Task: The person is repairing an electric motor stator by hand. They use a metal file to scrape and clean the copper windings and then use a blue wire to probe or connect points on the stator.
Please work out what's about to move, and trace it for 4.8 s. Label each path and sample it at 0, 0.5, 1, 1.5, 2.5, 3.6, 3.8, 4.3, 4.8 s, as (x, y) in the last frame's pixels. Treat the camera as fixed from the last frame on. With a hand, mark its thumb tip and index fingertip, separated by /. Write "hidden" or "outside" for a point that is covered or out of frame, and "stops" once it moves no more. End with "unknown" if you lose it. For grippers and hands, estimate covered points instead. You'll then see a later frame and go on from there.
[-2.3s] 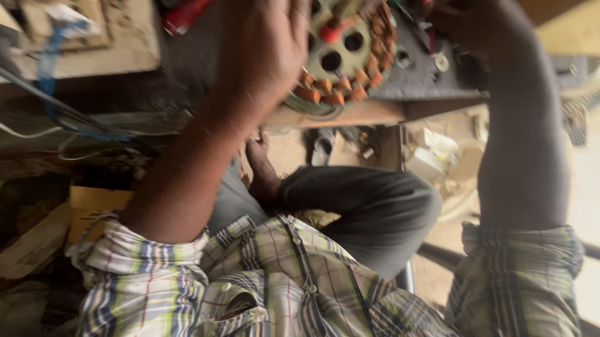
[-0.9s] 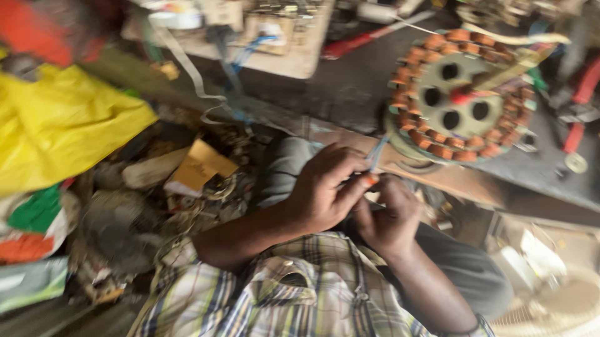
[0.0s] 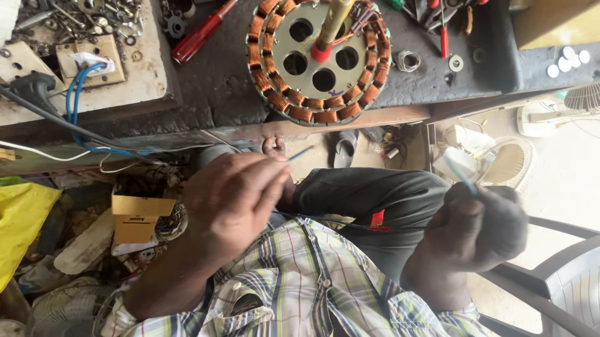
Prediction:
blue probe wire: (295, 156) (324, 127) (323, 124) (320, 125) (325, 130) (324, 121) stops
blue probe wire with red tape: (461, 176) (408, 171) (392, 176) (417, 126) outside outside outside outside outside
left hand: (285, 172)/(278, 161) (323, 150)/(321, 139) (321, 146)/(319, 142) (317, 146)/(322, 140) (321, 155)/(324, 145) (323, 143)/(322, 146) (324, 143)/(319, 145) (318, 145)/(323, 139) (317, 145)/(322, 140)
right hand: (479, 199)/(479, 190) (427, 195)/(429, 190) (412, 198)/(417, 193) (431, 157)/(435, 151) (415, 19)/(415, 10) (431, 23)/(424, 18) (434, 26)/(427, 20) (434, 32)/(431, 26) (441, 24)/(443, 17)

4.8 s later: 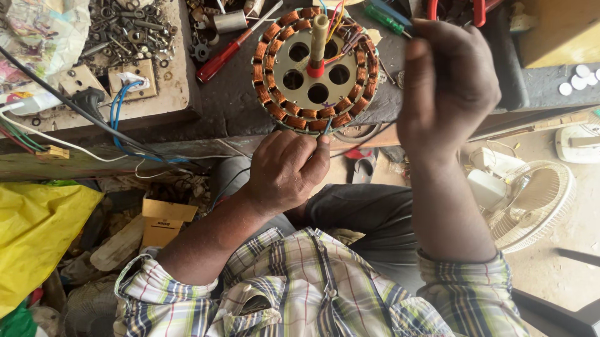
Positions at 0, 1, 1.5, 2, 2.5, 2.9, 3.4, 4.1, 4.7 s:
blue probe wire with red tape: (394, 16) (364, 124) (362, 124) (363, 123) (363, 122) (365, 115) (372, 121) stops
right hand: (417, 36)/(420, 31) (382, 18)/(385, 23) (382, 18)/(385, 27) (385, 18)/(387, 28) (387, 18)/(395, 43) (409, 15)/(409, 26) (407, 20)/(404, 16) (405, 22)/(403, 19) (403, 25)/(399, 21)

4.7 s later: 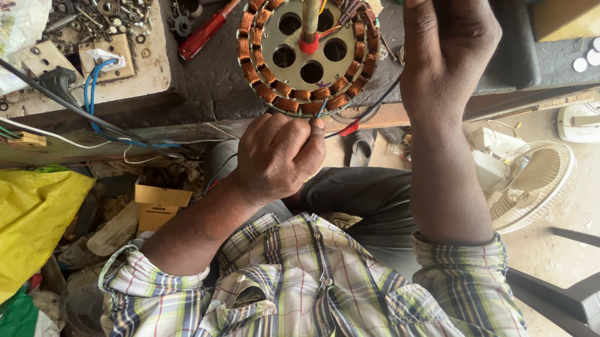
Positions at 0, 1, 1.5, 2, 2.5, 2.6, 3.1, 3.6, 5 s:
right hand: outside outside outside/(401, 1) outside/(403, 2) outside/(403, 8) outside/(401, 14) outside/(400, 12) (410, 4)/(404, 11) (413, 14)/(430, 14)

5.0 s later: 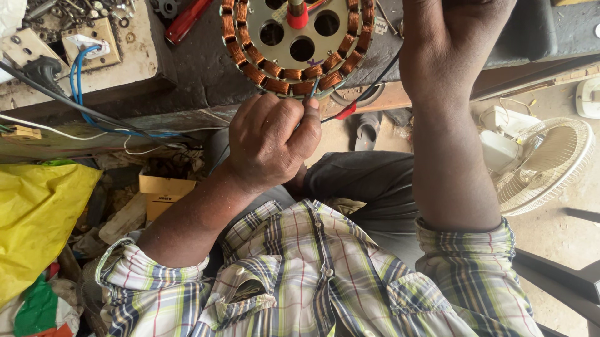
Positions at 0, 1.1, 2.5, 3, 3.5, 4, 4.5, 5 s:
blue probe wire: (313, 89) (304, 90) (301, 89) (274, 119) (353, 164) (369, 216) (408, 239) (399, 240)
blue probe wire with red tape: (373, 85) (368, 84) (366, 85) (437, 28) (375, 171) (403, 222) (426, 233) (431, 251)
left hand: (312, 105)/(311, 108) (312, 107)/(312, 107) (314, 106)/(315, 106) (289, 131)/(282, 130) (347, 192)/(349, 177) (399, 256)/(400, 225) (333, 231)/(330, 210) (317, 220)/(313, 201)
right hand: outside outside/(416, 8) outside/(412, 20) (452, 40)/(447, 49) (361, 204)/(364, 192) (422, 246)/(423, 237) (596, 272)/(580, 265) (510, 255)/(509, 261)

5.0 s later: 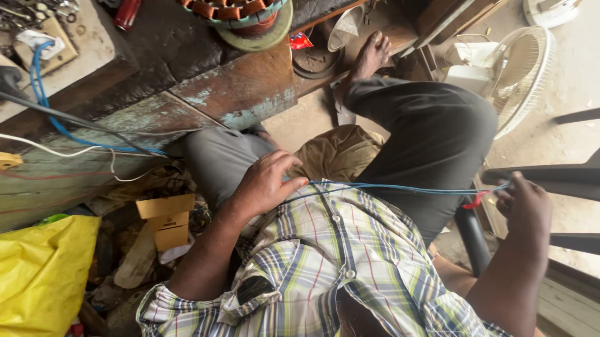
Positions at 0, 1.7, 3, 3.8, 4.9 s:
motor stator with copper windings: (239, 9) (239, 9) (235, 14) (239, 18) (242, 22)
blue probe wire: (403, 189) (358, 106) stops
blue probe wire with red tape: (436, 191) (415, 116) stops
small red-handled screwdriver: hidden hidden (318, 33) (316, 20) outside
left hand: (311, 179)/(303, 162) (62, 22)/outside (228, 42)/outside (230, 45)/outside (240, 56)/outside

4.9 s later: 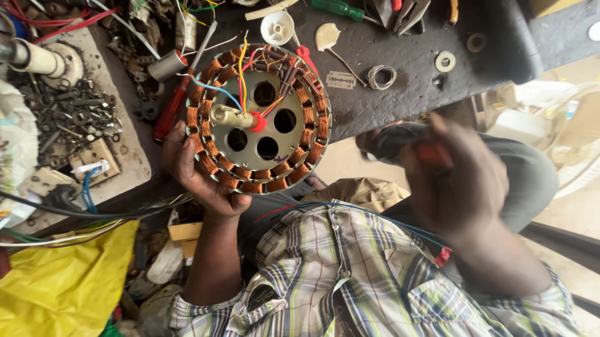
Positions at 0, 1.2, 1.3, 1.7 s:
motor stator with copper windings: (260, 120) (264, 117) (265, 117) (271, 113)
left hand: (249, 199)/(189, 141) (254, 196)/(191, 142) (255, 195)/(191, 141) (258, 191)/(196, 137)

